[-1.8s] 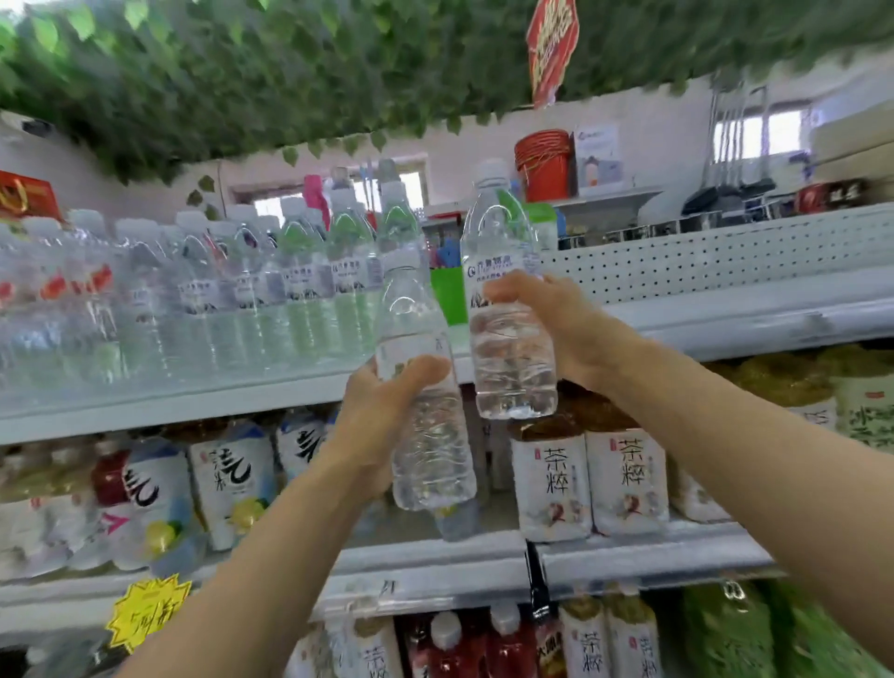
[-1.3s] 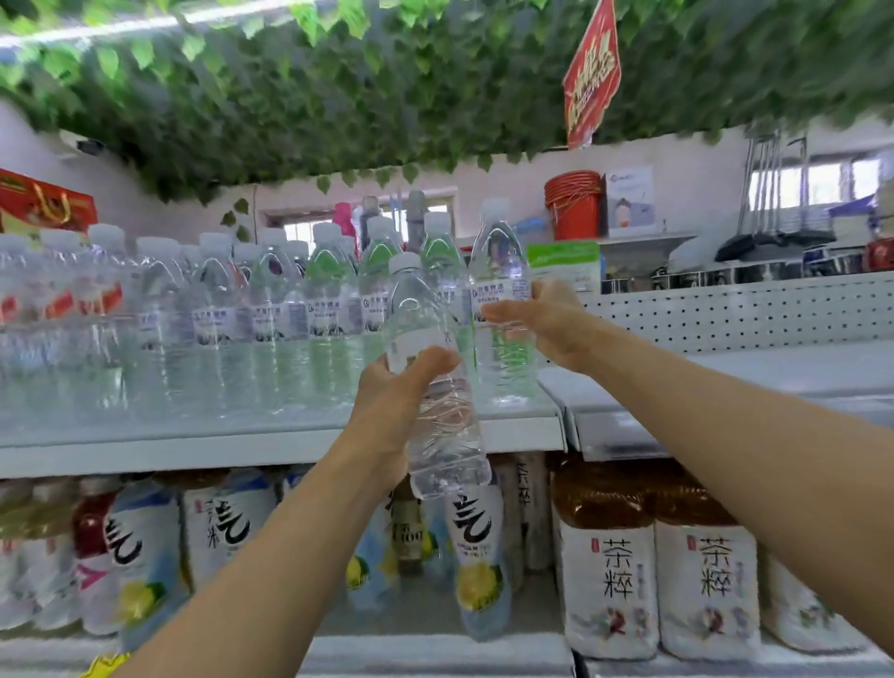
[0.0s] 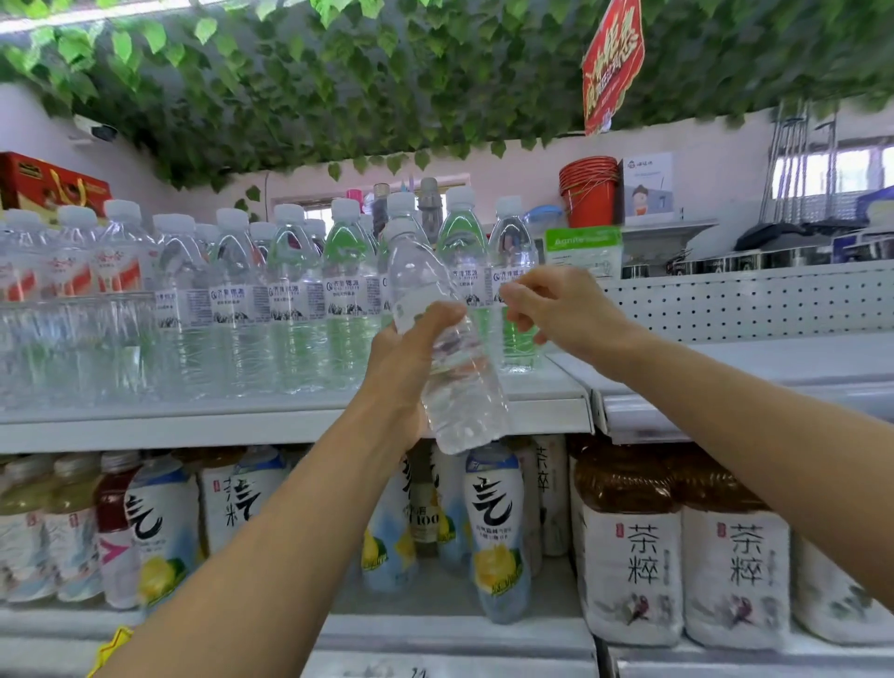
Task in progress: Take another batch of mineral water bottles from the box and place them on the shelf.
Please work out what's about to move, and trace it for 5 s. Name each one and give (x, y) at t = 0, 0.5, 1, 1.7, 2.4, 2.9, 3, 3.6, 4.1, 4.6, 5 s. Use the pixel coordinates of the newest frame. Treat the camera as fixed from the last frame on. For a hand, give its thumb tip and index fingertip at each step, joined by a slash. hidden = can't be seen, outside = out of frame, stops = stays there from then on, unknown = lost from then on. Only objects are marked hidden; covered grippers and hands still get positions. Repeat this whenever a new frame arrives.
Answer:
clear mineral water bottle: (440, 338) (456, 296) (513, 257) (522, 284) stops
left hand: (467, 315)/(454, 313) (400, 194)/(434, 219) (525, 157)/(503, 163) (480, 268)/(467, 204) (478, 269)/(464, 202) (565, 420)/(547, 359) (637, 503)/(613, 430) outside outside outside outside
right hand: (495, 286)/(507, 301) (503, 335)/(451, 336) (480, 317)/(502, 282) (506, 332)/(531, 287) (505, 328)/(546, 280) (651, 413)/(656, 359) (723, 488)/(719, 430) outside outside outside outside

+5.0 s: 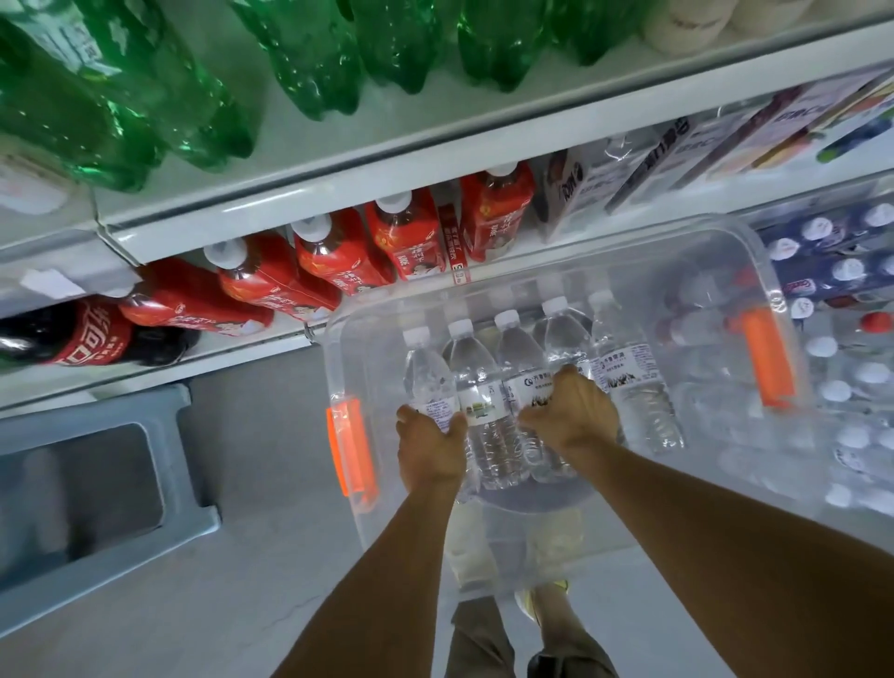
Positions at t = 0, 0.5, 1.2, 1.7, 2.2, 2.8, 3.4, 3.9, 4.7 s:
clear mineral water bottle: (531, 396) (519, 395) (688, 541) hidden hidden hidden hidden hidden hidden
clear mineral water bottle: (436, 405) (429, 411) (452, 484) hidden hidden hidden hidden hidden hidden
left hand: (458, 411)/(413, 414) (453, 408)/(415, 416) (579, 514)/(436, 404) unknown
right hand: (527, 410)/(554, 392) (501, 430)/(539, 384) outside/(545, 462) unknown

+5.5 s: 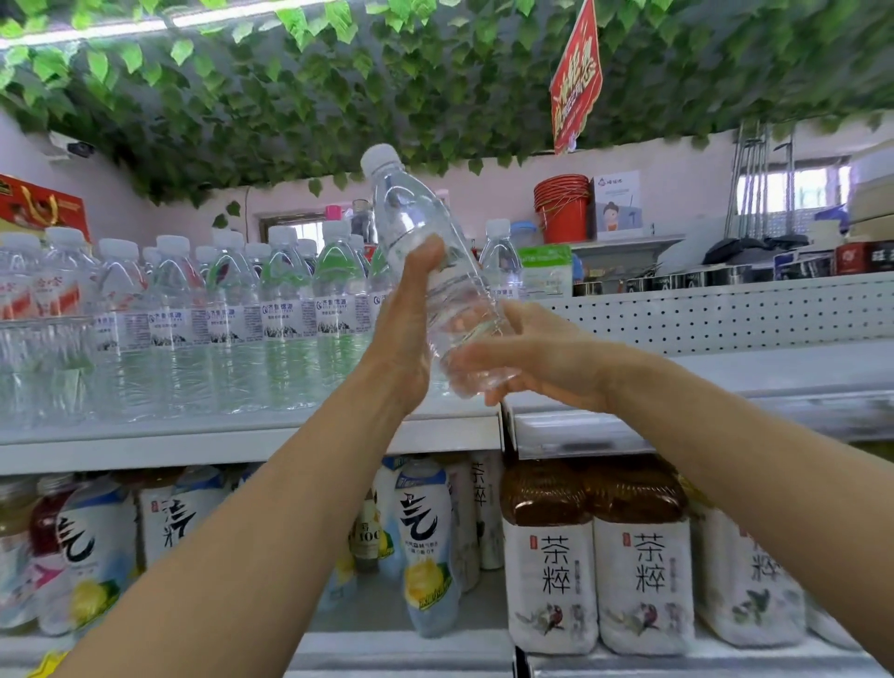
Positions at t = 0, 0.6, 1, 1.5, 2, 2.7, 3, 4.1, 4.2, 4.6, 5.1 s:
clear mineral water bottle: (439, 273) (447, 291) (454, 299) (535, 265) (509, 299) (508, 300) (508, 300) (505, 292) stops
left hand: (456, 237)/(469, 260) (430, 194)/(447, 209) (445, 191)/(455, 219) (471, 213)/(448, 181) (463, 215)/(454, 211) (473, 306)/(449, 204) (472, 310)/(450, 202) (498, 403)/(471, 347) (523, 483)/(498, 425) outside outside
right hand: (447, 368)/(449, 337) (445, 359)/(449, 347) (436, 361)/(475, 322) (504, 309)/(515, 287) (477, 339)/(513, 315) (472, 343)/(513, 303) (470, 346)/(515, 300) (554, 397)/(555, 345) (587, 456)/(581, 409) outside outside

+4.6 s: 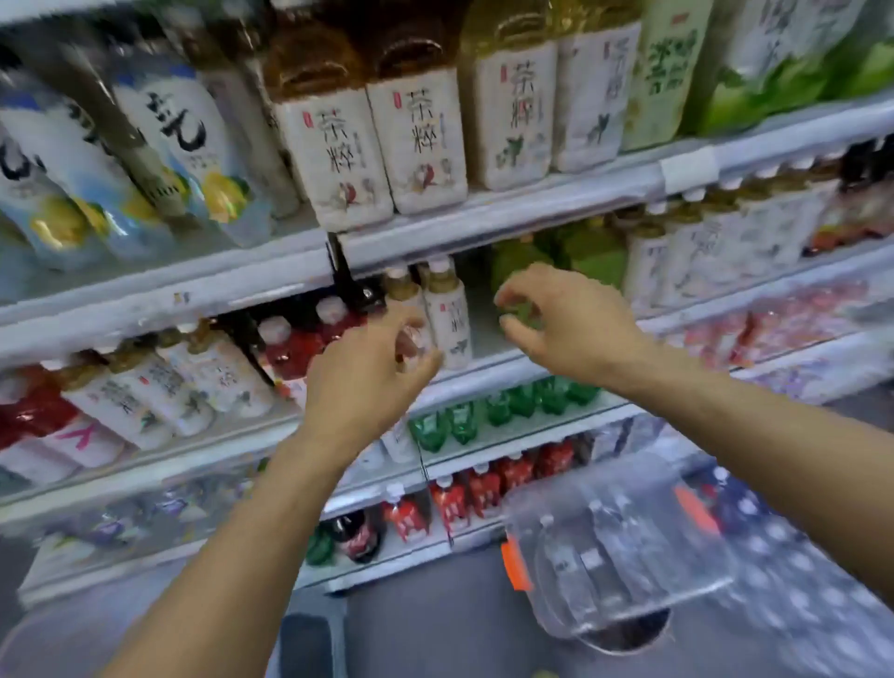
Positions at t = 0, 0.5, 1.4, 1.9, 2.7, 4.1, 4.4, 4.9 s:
clear mineral water bottle: (619, 545) (619, 545) (613, 554) (619, 540) (633, 379) outside outside outside
clear mineral water bottle: (566, 566) (566, 566) (566, 572) (583, 556) (595, 403) outside outside outside
left hand: (444, 345)/(429, 314) (587, 518)/(575, 515) (591, 572)/(549, 566) (600, 553)/(586, 551) (654, 398)/(593, 378) outside outside outside
right hand: (500, 315)/(497, 300) (638, 498)/(641, 500) (616, 571)/(619, 522) (615, 548)/(611, 547) (647, 410)/(612, 367) outside outside outside

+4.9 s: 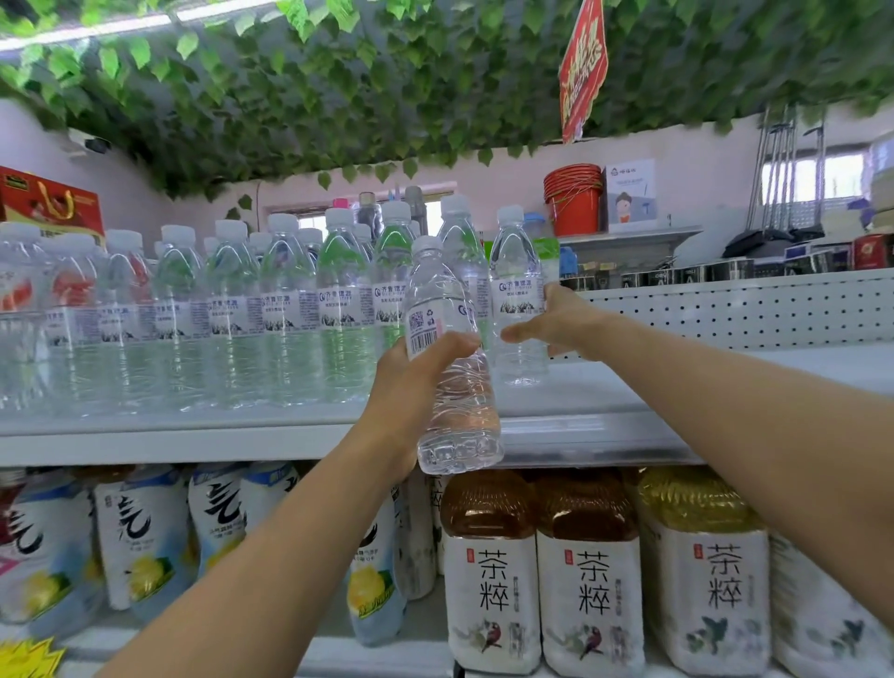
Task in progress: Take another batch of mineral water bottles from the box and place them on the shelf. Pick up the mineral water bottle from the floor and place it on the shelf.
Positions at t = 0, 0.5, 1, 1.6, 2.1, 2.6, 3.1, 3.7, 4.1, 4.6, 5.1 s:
clear mineral water bottle: (518, 296) (516, 295) (508, 294) (498, 293) (498, 293) hidden hidden hidden hidden hidden hidden
clear mineral water bottle: (446, 356) (456, 350) (535, 320) (537, 284) (526, 294) (517, 294) (527, 294) hidden hidden hidden hidden
left hand: (477, 339)/(472, 341) (495, 339)/(475, 331) (574, 352)/(555, 338) (457, 262)/(450, 228) (471, 259)/(460, 191) (471, 267)/(465, 210) (521, 319)/(510, 273) outside outside outside outside
right hand: (493, 342)/(525, 306) (520, 276)/(555, 259) (508, 188)/(502, 226) (517, 182)/(514, 218) (512, 324)/(554, 293) (497, 332)/(525, 311) (592, 353)/(593, 314) outside outside outside outside

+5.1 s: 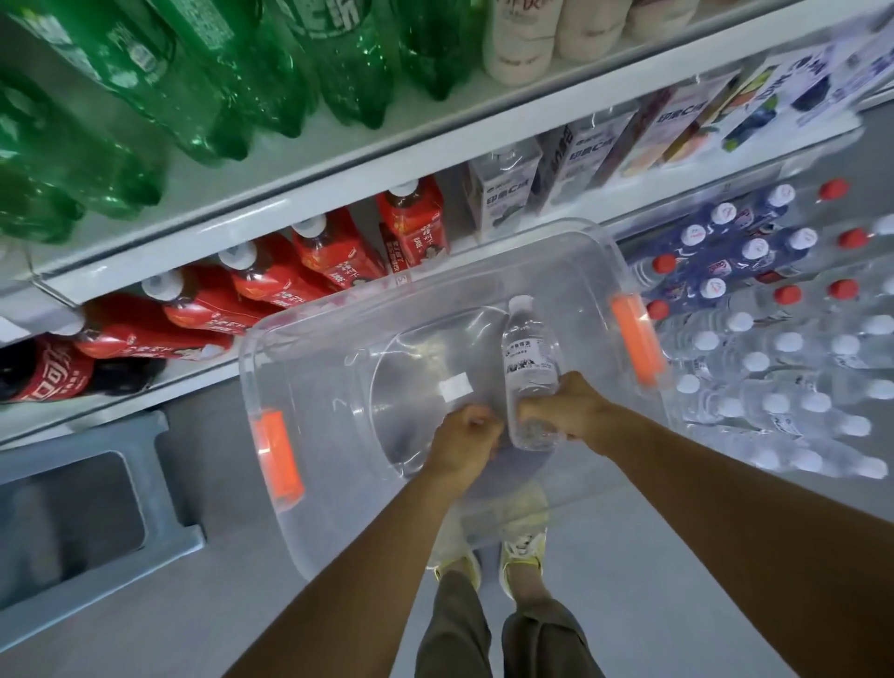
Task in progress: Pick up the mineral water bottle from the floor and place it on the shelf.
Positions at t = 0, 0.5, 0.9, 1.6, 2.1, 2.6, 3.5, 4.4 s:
clear mineral water bottle: (529, 372) (528, 414) outside (672, 485) (697, 505) outside hidden hidden
clear mineral water bottle: hidden (849, 530) (779, 482) (736, 452) (782, 498) outside hidden hidden
left hand: (497, 422)/(505, 428) (565, 394)/(531, 383) outside/(857, 509) (683, 490)/(660, 474) (711, 508)/(679, 489) outside unknown
right hand: (514, 408)/(540, 392) (544, 433)/(526, 440) (882, 491)/(849, 510) (713, 440)/(738, 450) (757, 488)/(775, 477) outside unknown

